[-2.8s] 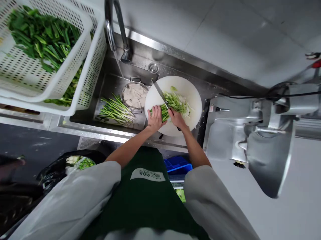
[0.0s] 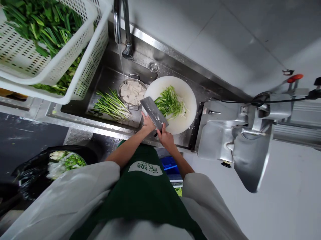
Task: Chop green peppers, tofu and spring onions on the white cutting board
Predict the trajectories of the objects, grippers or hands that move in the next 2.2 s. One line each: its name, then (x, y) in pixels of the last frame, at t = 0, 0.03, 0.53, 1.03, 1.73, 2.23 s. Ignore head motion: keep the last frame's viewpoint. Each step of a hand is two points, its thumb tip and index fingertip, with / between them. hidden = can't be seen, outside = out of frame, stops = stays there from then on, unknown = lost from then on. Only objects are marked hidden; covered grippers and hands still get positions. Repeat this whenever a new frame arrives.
steel cleaver: (154, 113) (155, 114) (154, 102) (159, 100) (167, 97) (157, 104)
left hand: (159, 120)/(158, 115) (159, 120)/(158, 115) (159, 117)/(158, 109) (163, 108)/(161, 101) (160, 107)/(160, 104) (162, 111)/(161, 112)
right hand: (158, 131)/(164, 124) (158, 132)/(165, 124) (159, 119)/(165, 113) unknown

